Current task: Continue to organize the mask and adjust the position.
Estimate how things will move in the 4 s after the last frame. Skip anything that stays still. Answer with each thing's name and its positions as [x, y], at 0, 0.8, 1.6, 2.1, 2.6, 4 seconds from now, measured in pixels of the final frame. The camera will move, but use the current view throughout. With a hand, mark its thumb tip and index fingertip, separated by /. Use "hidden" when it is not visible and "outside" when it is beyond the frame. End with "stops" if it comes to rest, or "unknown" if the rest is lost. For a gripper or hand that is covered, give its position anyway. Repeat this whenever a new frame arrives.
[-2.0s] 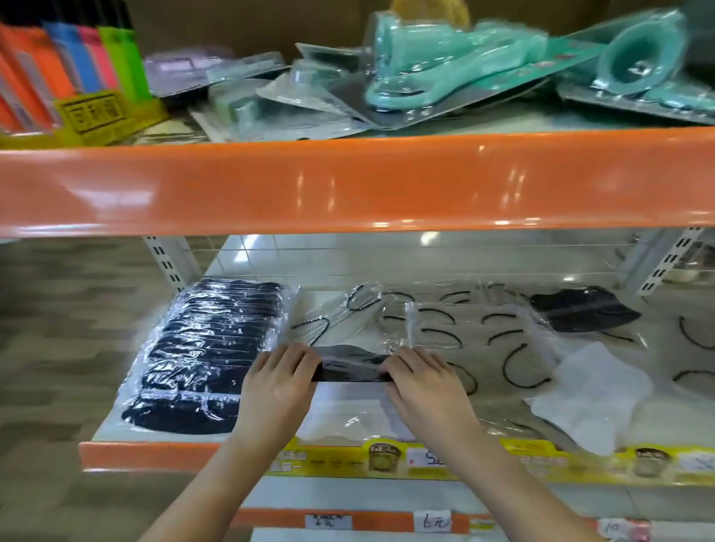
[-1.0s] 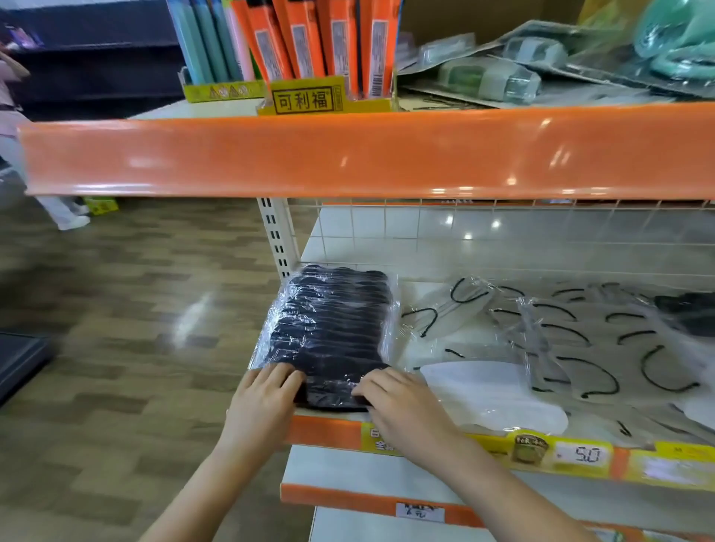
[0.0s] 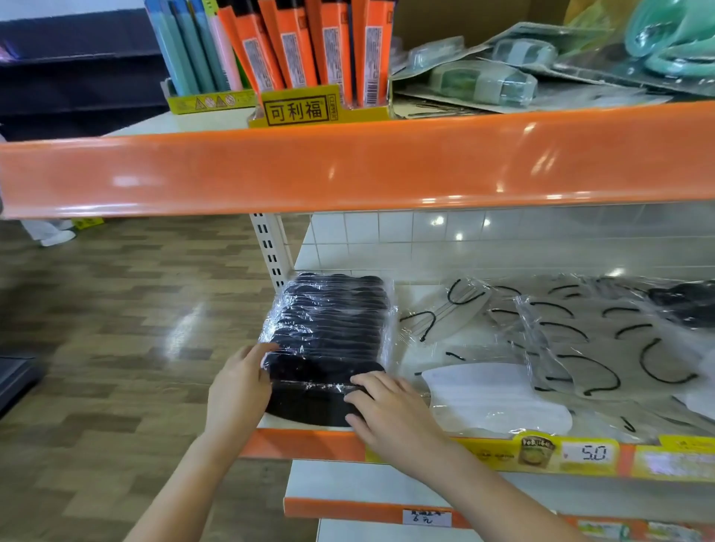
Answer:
black mask in clear wrapper: [316, 400] [318, 384] [322, 390] [301, 398] stops
black mask in clear wrapper: [686, 304] [686, 304] [686, 304] [686, 304] [686, 304] [670, 304]
left hand: [253, 371]/[272, 342] [292, 339]/[278, 325] [299, 348]/[286, 334] [398, 360]/[397, 359] [542, 359]/[533, 363] outside/[685, 332]
right hand: [347, 416]/[347, 408] [335, 378]/[334, 336] [337, 373]/[336, 339] [432, 363]/[430, 355] [569, 368]/[554, 359] [709, 339]/[702, 302]

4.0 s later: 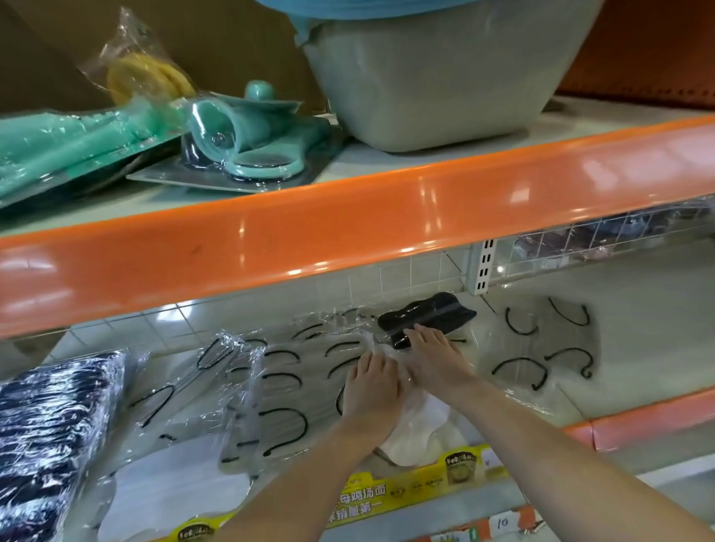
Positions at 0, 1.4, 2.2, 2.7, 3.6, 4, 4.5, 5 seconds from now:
black mask in clear wrapper: [426, 317] [367, 345] [264, 390] [165, 430] outside outside outside outside
white mask in clear wrapper: [179, 486] [179, 486] [179, 486] [179, 486] [179, 486] [179, 486] [179, 486] [136, 492]
left hand: [400, 370]/[391, 354] [346, 368]/[346, 359] [199, 438]/[207, 415] [80, 454]/[96, 444] outside outside outside [120, 538]/[137, 491]
right hand: [408, 358]/[406, 322] [369, 359]/[367, 353] [294, 399]/[285, 389] [196, 437]/[181, 431] [22, 537]/[5, 533] outside outside [134, 518]/[152, 449]

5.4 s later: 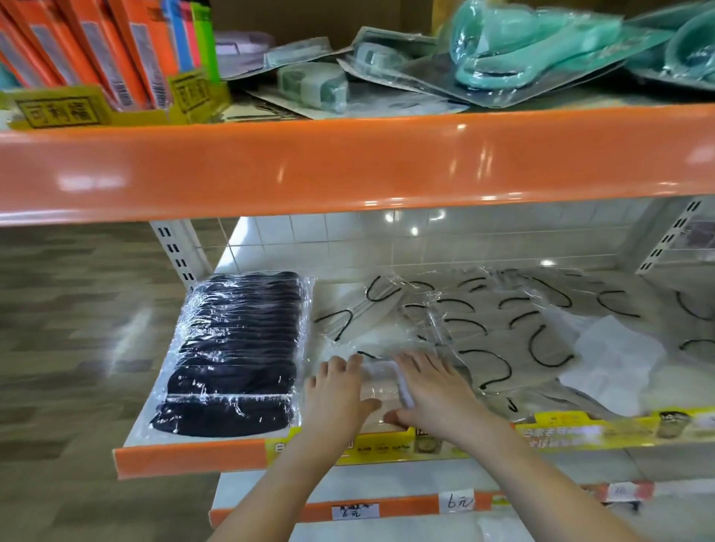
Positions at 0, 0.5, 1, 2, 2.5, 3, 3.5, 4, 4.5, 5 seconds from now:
white mask in clear wrapper: [385, 383] [402, 365] [442, 341] [547, 314] [563, 309] [607, 300] stops
wrapped grey mask with black loops: [357, 306] [357, 306] [357, 306] [357, 306] [358, 305] [360, 295] [369, 303] [372, 302] [369, 296] [373, 292]
left hand: [377, 393]/[360, 348] [363, 358]/[358, 327] [408, 389]/[385, 344] [449, 347]/[441, 331] [370, 325]/[359, 322] [346, 321]/[343, 317] [351, 321]/[349, 326] [371, 320]/[368, 316] [370, 321]/[366, 304] [378, 314]/[372, 301]
right hand: [384, 412]/[390, 352] [411, 364]/[413, 345] [455, 338]/[446, 322] [508, 360]/[496, 326] [516, 339]/[517, 330] [413, 305]/[406, 289] [431, 312]/[427, 306] [444, 309]/[453, 304] [386, 325]/[387, 304] [413, 303]/[411, 298]

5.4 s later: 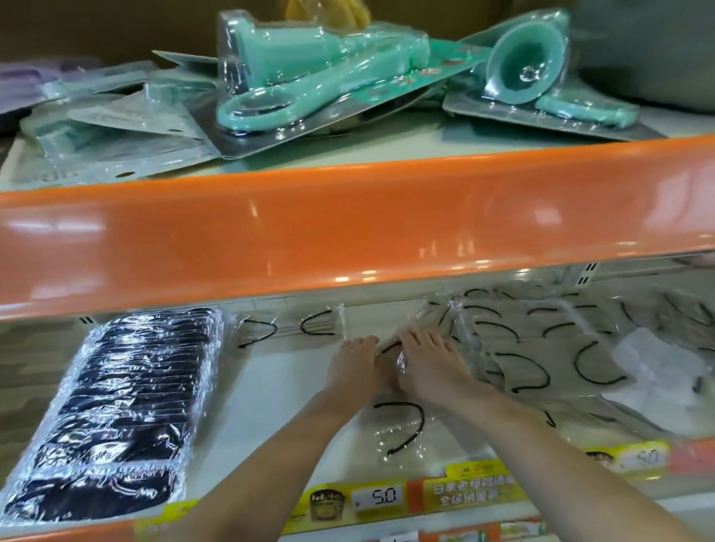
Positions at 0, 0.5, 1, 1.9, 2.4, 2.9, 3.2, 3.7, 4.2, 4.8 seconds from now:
wrapped grey mask with black loops: [402, 341] [410, 343] [401, 352] [340, 358] [292, 348] [305, 344] [289, 338] [280, 334] [283, 334] [290, 331]
left hand: [374, 354]/[375, 346] [383, 361]/[386, 366] [383, 346]/[370, 340] [291, 340]/[316, 331] [228, 344]/[255, 336] [277, 379]/[290, 357] [299, 380]/[295, 359] [297, 370]/[284, 344] [300, 357]/[301, 345] [382, 353]/[387, 353]
right hand: [394, 371]/[397, 331] [407, 358]/[404, 331] [428, 358]/[412, 316] [385, 356]/[389, 340] [343, 327]/[350, 305] [361, 337]/[359, 330] [344, 333]/[337, 326] [318, 354]/[321, 344] [323, 357]/[319, 345] [413, 366]/[407, 340]

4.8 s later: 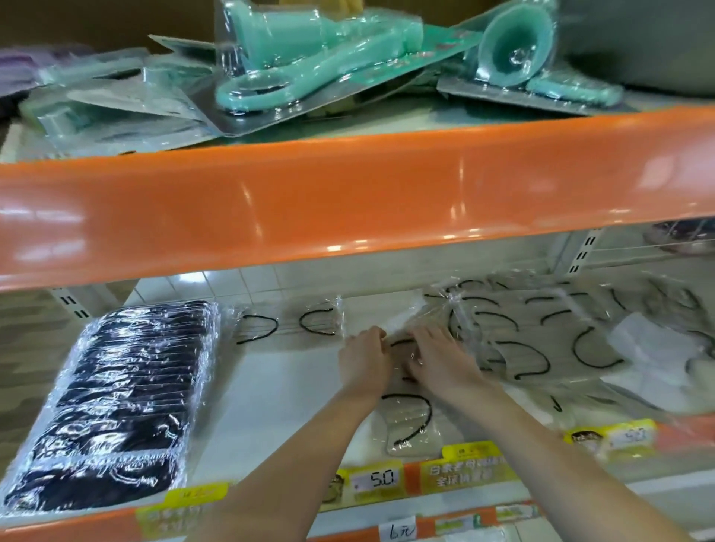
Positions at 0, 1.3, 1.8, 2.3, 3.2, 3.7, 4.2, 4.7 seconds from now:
wrapped grey mask with black loops: [404, 346] [358, 328] [325, 345] [284, 328] [267, 329] [280, 326] stops
left hand: [378, 342]/[383, 342] [296, 310]/[304, 307] [273, 360]/[281, 345] [313, 372]/[300, 348] [297, 367]/[282, 360] [321, 383]/[317, 369] [398, 359]/[399, 343] [396, 346]/[391, 330]
right hand: [409, 354]/[403, 328] [400, 308]/[398, 314] [380, 327]/[386, 333] [345, 322]/[343, 321] [307, 369]/[312, 357] [331, 354]/[322, 336] [406, 363]/[403, 334] [408, 389]/[409, 364]

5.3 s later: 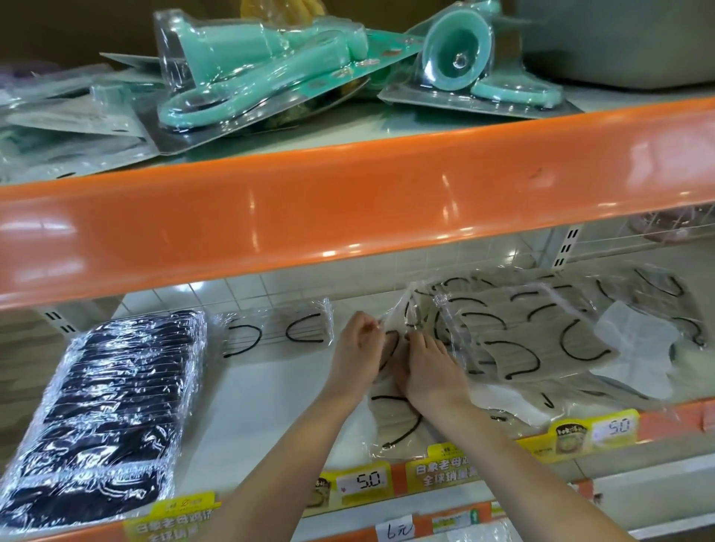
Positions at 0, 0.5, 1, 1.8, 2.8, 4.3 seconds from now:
wrapped grey mask with black loops: [398, 333] [342, 334] [311, 344] [273, 334] stops
left hand: [379, 328]/[377, 336] [274, 316]/[283, 325] [232, 366]/[229, 349] [293, 369]/[279, 350] [325, 366]/[335, 346] [341, 350]/[352, 346]
right hand: [396, 351]/[405, 333] [382, 324]/[382, 335] [361, 342]/[369, 340] [333, 333]/[330, 316] [348, 354]/[342, 339] [378, 366]/[368, 349]

